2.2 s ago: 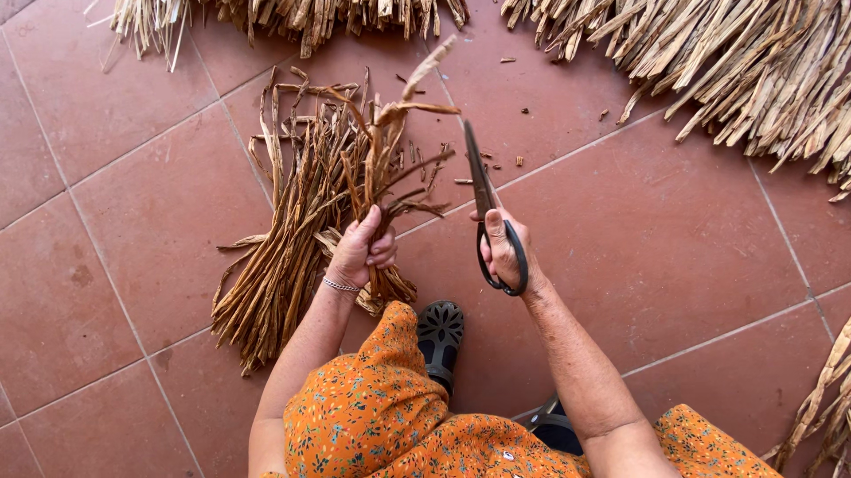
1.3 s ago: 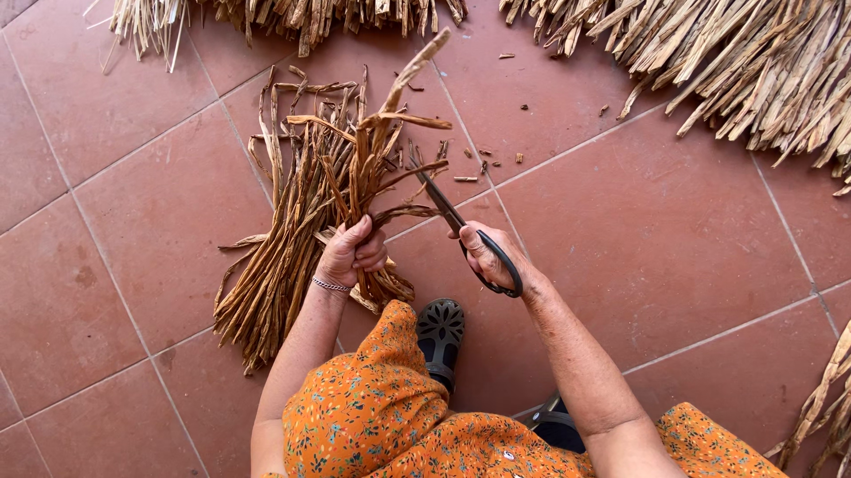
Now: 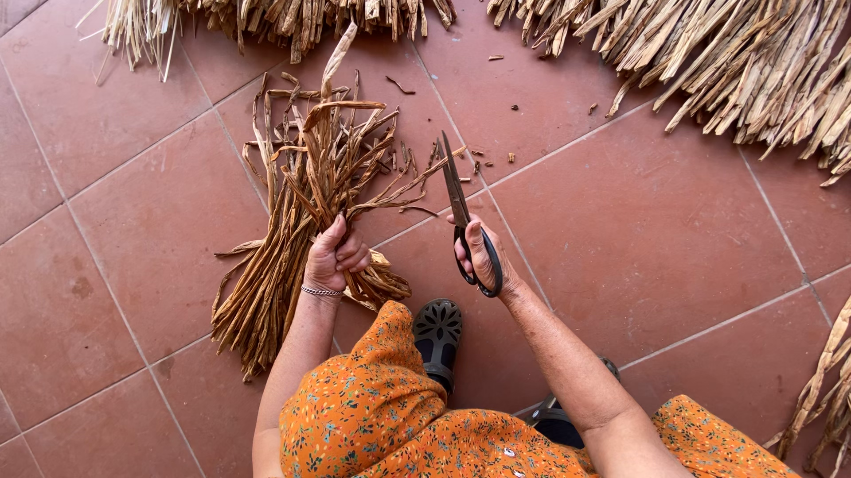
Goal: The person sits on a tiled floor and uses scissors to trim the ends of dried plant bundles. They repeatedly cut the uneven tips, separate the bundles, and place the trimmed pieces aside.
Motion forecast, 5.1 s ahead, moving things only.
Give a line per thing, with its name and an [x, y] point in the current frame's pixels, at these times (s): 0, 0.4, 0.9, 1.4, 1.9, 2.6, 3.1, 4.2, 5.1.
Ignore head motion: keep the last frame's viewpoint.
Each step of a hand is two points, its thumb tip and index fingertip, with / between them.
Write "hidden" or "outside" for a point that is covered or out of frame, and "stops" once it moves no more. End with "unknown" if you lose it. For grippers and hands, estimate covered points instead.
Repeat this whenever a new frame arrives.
black-handled scissors: [463, 222] [475, 214] [472, 226] [454, 231] [451, 225] [455, 236] [459, 234] [480, 214] [499, 200]
small bunch of dried plant stalks: [326, 202] [327, 200] [323, 194] [324, 196] [332, 196] [338, 199] [341, 197] [358, 208] [369, 205]
left hand: [334, 216]/[349, 228] [334, 214]/[348, 226] [323, 204]/[348, 203] [327, 204]/[353, 200] [339, 206]/[365, 206] [346, 202]/[356, 218] [348, 202]/[357, 217] [367, 208]/[369, 220] [359, 209]/[395, 217]
right hand: [475, 223]/[450, 220] [487, 214]/[463, 220] [468, 247]/[476, 220] [446, 257]/[461, 228] [443, 261]/[460, 214] [454, 268]/[462, 230] [459, 266]/[469, 230] [472, 233]/[471, 209] [490, 217]/[499, 186]

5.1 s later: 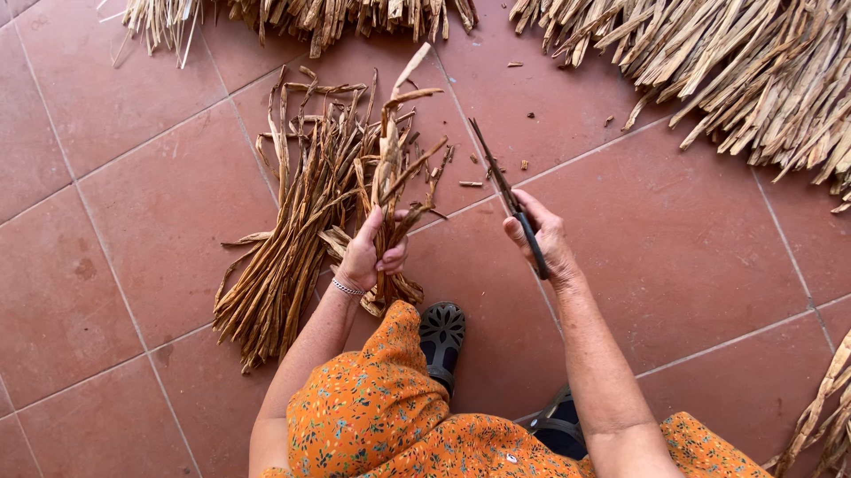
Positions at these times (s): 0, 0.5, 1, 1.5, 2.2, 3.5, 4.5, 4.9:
black-handled scissors: [513, 206] [520, 187] [533, 191] [497, 208] [500, 244] stops
small bunch of dried plant stalks: [383, 206] [423, 235] [412, 227] [347, 187] [475, 161] [773, 405] [791, 396] [789, 388]
left hand: [374, 208]/[409, 218] [418, 244]/[443, 262] [407, 234]/[433, 253] [377, 203]/[384, 210] [502, 238]/[506, 164] [455, 274]/[461, 249] [453, 282]/[457, 267] [443, 276]/[447, 262]
right hand: [503, 222]/[512, 193] [496, 215]/[528, 175] [526, 196]/[516, 190] [489, 239]/[507, 213] [437, 222]/[436, 196] [765, 415]/[744, 403] [813, 396]/[820, 394] [724, 393]/[771, 393]

